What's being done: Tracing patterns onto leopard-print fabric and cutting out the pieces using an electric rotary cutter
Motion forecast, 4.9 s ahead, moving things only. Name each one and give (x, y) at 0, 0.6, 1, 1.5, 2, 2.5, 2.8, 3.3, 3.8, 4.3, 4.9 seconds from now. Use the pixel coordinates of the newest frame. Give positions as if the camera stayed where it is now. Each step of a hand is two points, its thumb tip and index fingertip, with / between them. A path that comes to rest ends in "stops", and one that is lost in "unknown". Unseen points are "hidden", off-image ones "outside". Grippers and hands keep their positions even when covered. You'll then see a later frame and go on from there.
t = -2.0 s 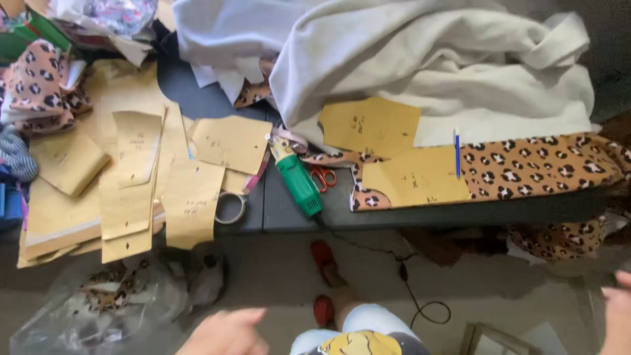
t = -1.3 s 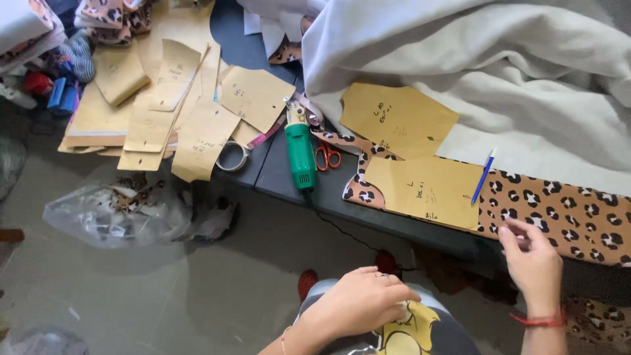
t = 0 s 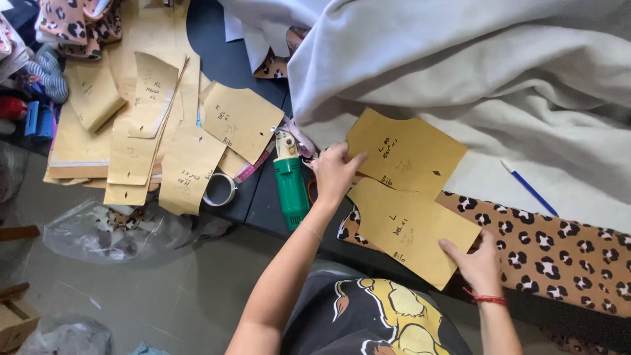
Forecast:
green electric rotary cutter: (290, 182) (290, 182) (290, 182) (290, 182) (290, 182) (290, 182) (290, 182) (290, 182) (303, 183) (344, 271) outside
tan paper pattern marked L DEL: (412, 229) (487, 301) outside hidden hidden hidden hidden hidden hidden hidden hidden
tan paper pattern marked L ESP: (404, 154) (441, 283) outside outside outside outside hidden hidden hidden hidden hidden
left hand: (365, 154)/(339, 166) (393, 226)/(389, 222) (488, 346)/(476, 333) outside outside outside outside (308, 300)/(322, 295) (254, 272)/(264, 270) (271, 261)/(277, 265) (375, 226)/(373, 193)
right hand: (441, 242)/(479, 231) (487, 332)/(498, 335) outside outside outside outside outside (352, 284)/(350, 274) (289, 203)/(308, 170) (354, 292)/(324, 262) outside

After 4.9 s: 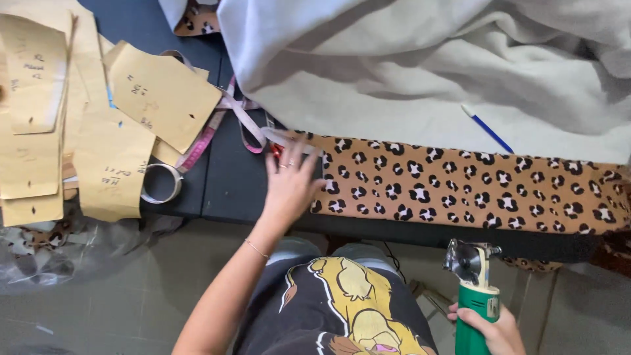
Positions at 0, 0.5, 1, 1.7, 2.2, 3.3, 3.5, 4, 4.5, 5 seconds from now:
green electric rotary cutter: (476, 299) (496, 287) (499, 272) (502, 231) (504, 200) (527, 163) (520, 159) (483, 149) (438, 141) (435, 127)
left hand: (326, 186)/(319, 151) (430, 241)/(449, 215) (447, 245)/(466, 215) (446, 242)/(465, 213) (444, 202)/(451, 196) (425, 177)/(425, 165) (427, 179)/(427, 166) (415, 177)/(427, 173) (415, 181)/(425, 175) (400, 205)/(406, 190)
right hand: (460, 305)/(459, 302) (480, 283)/(481, 281) (485, 264)/(486, 268) (485, 225)/(486, 225) (488, 195)/(489, 197) (533, 184)/(516, 149) (525, 181)/(507, 147) (491, 171)/(474, 133) (448, 162)/(427, 133) (448, 148)/(427, 128)

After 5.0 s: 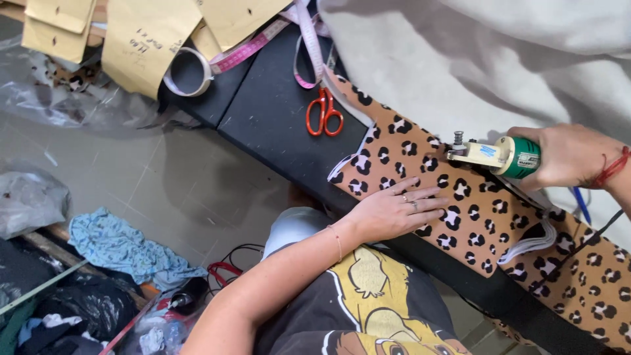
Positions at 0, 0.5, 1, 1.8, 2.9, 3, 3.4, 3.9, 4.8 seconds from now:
green electric rotary cutter: (515, 158) (477, 160) (441, 151) (451, 175) (364, 280) (361, 280) (348, 259) (362, 243) (335, 233)
left hand: (427, 222)/(444, 211) (423, 224)/(442, 212) (425, 224)/(440, 212) (355, 171)/(362, 154) (324, 189)/(333, 185) (323, 190)/(333, 184) (321, 188)/(332, 183) (320, 185)/(329, 182) (320, 160)/(322, 160)
right hand: (519, 189)/(506, 154) (477, 193)/(471, 149) (438, 181)/(439, 153) (441, 205)/(456, 159) (347, 275)/(365, 273) (341, 276)/(363, 272) (328, 252)/(349, 253) (340, 239)/(364, 235) (319, 215)/(334, 227)

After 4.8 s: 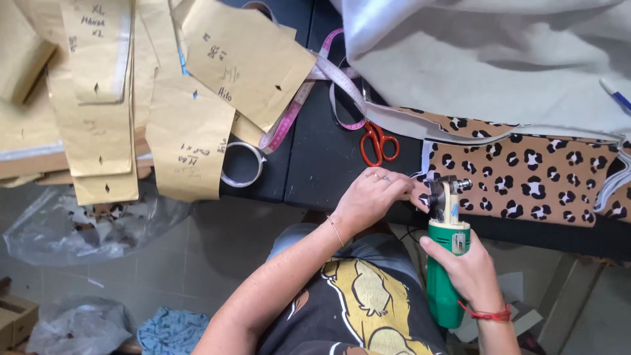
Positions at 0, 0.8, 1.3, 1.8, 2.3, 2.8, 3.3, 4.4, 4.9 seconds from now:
green electric rotary cutter: (448, 248) (427, 214) (462, 235) (493, 253) outside outside outside hidden hidden
long leopard-print fabric offcut: (458, 126) (458, 126) (458, 126) (458, 126) (476, 129) (515, 128) (491, 134) (96, 250) (37, 230)
small leopard-print fabric scrap: hidden (412, 183) (184, 226) hidden hidden hidden hidden hidden hidden
left hand: (406, 189)/(407, 187) (402, 200)/(394, 194) (172, 236)/(184, 242) (235, 248)/(238, 246) (561, 141)/(562, 117) outside/(616, 116) (613, 136)/(596, 132) (5, 291)/(21, 279) outside
right hand: (426, 239)/(440, 242) (410, 194)/(431, 203) unknown

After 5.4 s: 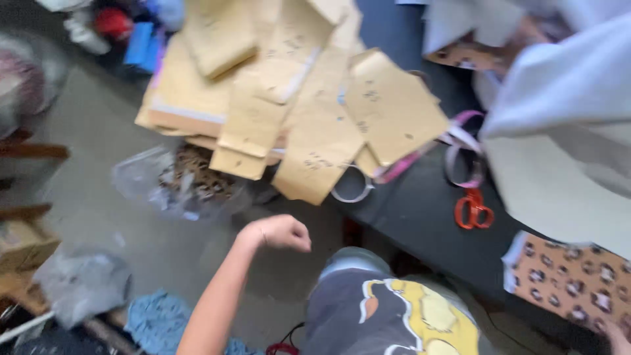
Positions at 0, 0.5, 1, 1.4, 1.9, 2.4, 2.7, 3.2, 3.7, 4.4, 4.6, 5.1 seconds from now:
leopard-print fabric piece with deep neckline: hidden hidden hidden outside (613, 348) (597, 327) (586, 323) (612, 290) (595, 292) stops
leopard-print fabric piece with white backing: (572, 281) (572, 286) (573, 285) outside (619, 227) stops
left hand: (307, 243)/(300, 243) (539, 262)/(533, 248) (561, 265)/(549, 256) outside (534, 314)/(532, 307) (534, 274)/(524, 272) (530, 270)/(523, 262) (530, 252)/(526, 236) (528, 255)/(544, 249) (498, 313)/(515, 306) (492, 312)/(512, 305) (492, 308)/(512, 304)
right hand: (605, 323)/(626, 322) outside outside outside outside outside outside outside outside outside outside outside/(550, 353)

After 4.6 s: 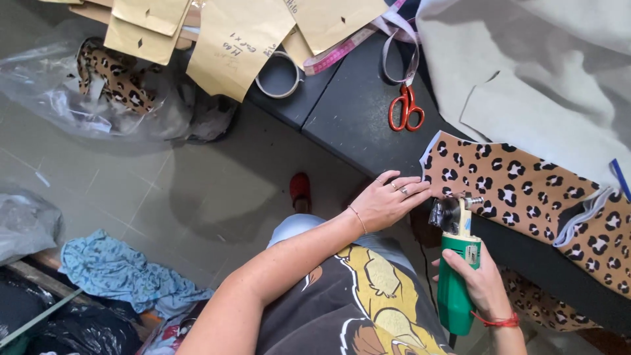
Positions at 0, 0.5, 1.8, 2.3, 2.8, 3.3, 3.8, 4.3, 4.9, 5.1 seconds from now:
green electric rotary cutter: (458, 264) (468, 253) (485, 218) (494, 233) (501, 246) outside outside stops
leopard-print fabric piece with deep neckline: (505, 185) (505, 185) (505, 185) (505, 185) (505, 185) (505, 185) (528, 196) (610, 262) (496, 136) (496, 134)
leopard-print fabric piece with white backing: (537, 123) (537, 123) (537, 123) (541, 128) (545, 133) (549, 138) outside (495, 142) (421, 140) (421, 140)
left hand: (412, 200)/(431, 192) (412, 196)/(430, 191) (329, 216)/(330, 218) (144, 150)/(123, 131) (268, 193)/(264, 188) (520, 103)/(505, 70) outside (415, 147)/(431, 155) (430, 181)/(408, 165) (473, 184)/(445, 168)
right hand: (446, 252)/(452, 245) (452, 241)/(458, 237) (473, 223)/(475, 192) unknown

